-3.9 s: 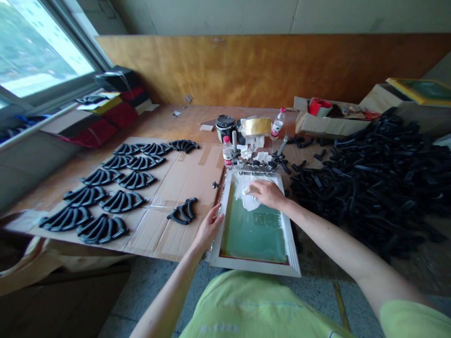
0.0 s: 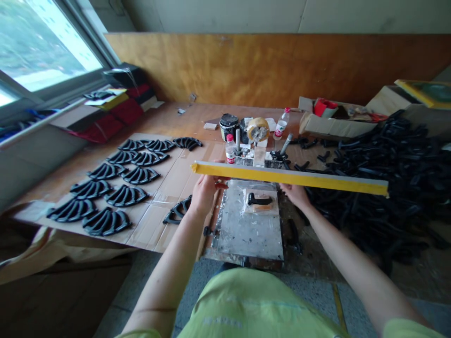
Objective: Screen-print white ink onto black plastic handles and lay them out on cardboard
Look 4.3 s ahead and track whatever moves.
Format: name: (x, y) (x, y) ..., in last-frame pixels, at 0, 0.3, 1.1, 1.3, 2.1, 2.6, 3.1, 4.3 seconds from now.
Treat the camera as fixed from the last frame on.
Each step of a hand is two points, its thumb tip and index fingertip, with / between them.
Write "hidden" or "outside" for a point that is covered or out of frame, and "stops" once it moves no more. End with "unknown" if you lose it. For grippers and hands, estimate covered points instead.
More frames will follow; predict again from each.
black plastic handle: (259, 200) (253, 200) (166, 227) (165, 227) hidden hidden hidden hidden
fan-shaped bunch of black handles: (179, 211) (179, 211) (179, 211) (179, 211) (160, 209) (149, 202) (149, 191) (169, 146)
black plastic handle: hidden hidden (303, 197) (268, 200) (259, 200) (259, 200) (259, 200) hidden
left hand: (213, 167)/(219, 163) (239, 205)/(245, 207) (174, 222)/(179, 230) (175, 226)/(173, 229) (181, 220)/(178, 216) (177, 221)/(176, 216) (172, 212)/(177, 209) (171, 157)/(176, 157)
right hand: (281, 183)/(281, 181) (256, 211)/(255, 209) (296, 201)/(295, 194) (274, 202)/(269, 200) (190, 210)/(190, 206) (186, 212)/(187, 208) (178, 212)/(178, 211) (174, 157)/(176, 157)

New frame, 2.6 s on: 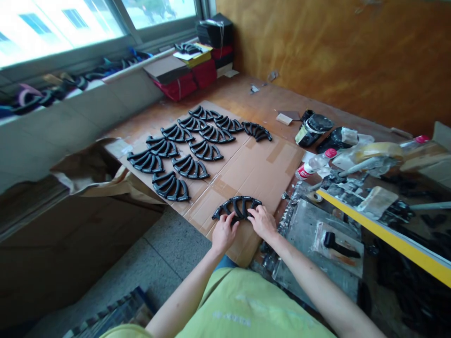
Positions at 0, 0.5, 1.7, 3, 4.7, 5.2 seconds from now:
screen printing frame with yellow edge: (384, 228) (384, 228) (384, 228) (342, 261) (419, 316) (421, 257)
fan-shaped bunch of black handles: (237, 207) (237, 197) (248, 136) (286, 164) stops
black plastic handle: (340, 247) (340, 247) hidden hidden hidden (355, 278)
left hand: (237, 222)/(234, 213) (235, 211)/(236, 207) (240, 144)/(243, 144) (357, 261)/(340, 248) (370, 268)/(352, 249) (353, 279)/(344, 278)
right hand: (247, 216)/(246, 210) (238, 211)/(235, 207) (242, 145)/(242, 144) (434, 289)/(416, 276) (421, 233)/(417, 222) (345, 277)/(341, 272)

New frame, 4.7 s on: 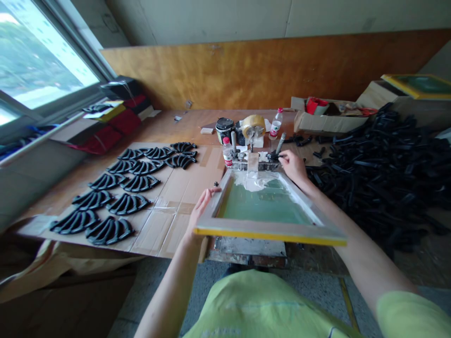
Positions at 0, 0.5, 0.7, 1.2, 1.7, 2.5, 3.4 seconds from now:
screen printing frame with yellow edge: (262, 207) (264, 175) (264, 175) (264, 175) (258, 217) (254, 220) (273, 172)
black plastic handle: hidden (245, 209) (231, 214) (195, 225) stops
black plastic handle: hidden hidden hidden (271, 201) hidden hidden (258, 199)
left hand: (212, 193)/(219, 190) (244, 211)/(250, 216) unknown
right hand: (278, 163)/(276, 158) (253, 215)/(251, 214) (282, 222)/(274, 225) (276, 207)/(270, 201) (286, 192)/(280, 190) (261, 198)/(258, 201) (275, 189)/(275, 185)

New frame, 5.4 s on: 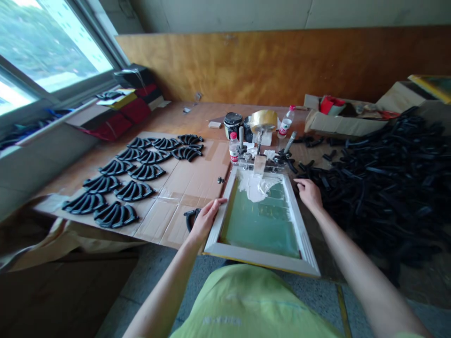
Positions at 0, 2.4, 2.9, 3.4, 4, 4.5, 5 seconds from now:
screen printing frame with yellow edge: (259, 218) (275, 176) (275, 176) (261, 211) (256, 217) (257, 218) (285, 170)
small ink-covered squeegee: hidden hidden hidden hidden (257, 198) (255, 189) hidden
black plastic handle: hidden (300, 194) (265, 198) hidden hidden hidden (256, 199)
right hand: (293, 182)/(290, 178) (300, 192)/(300, 193) (268, 202)/(263, 198) (292, 186)/(287, 183) (264, 199)/(260, 202) (256, 194)/(252, 188) (285, 185)/(286, 184)

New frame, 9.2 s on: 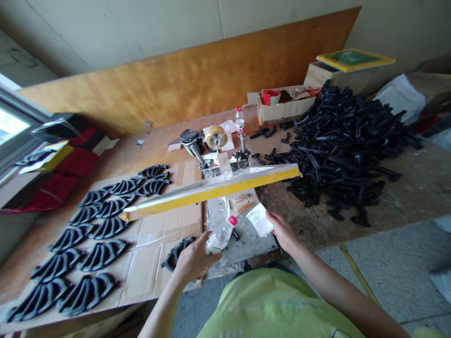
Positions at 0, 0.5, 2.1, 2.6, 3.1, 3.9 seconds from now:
black plastic handle: (235, 235) (235, 235) (235, 235) (235, 235) (235, 235) (223, 242)
clear plastic bottle with red cap: (207, 202) (248, 236) hidden (195, 165) (200, 161) (200, 161)
white wiping cloth: (260, 220) (266, 228) (256, 227) (253, 223) (251, 220) (236, 232)
right hand: (266, 212)/(262, 214) (270, 219)/(265, 221) (258, 213)/(256, 212) (266, 215)/(264, 210) (251, 220)/(248, 216) (242, 244)/(228, 239)

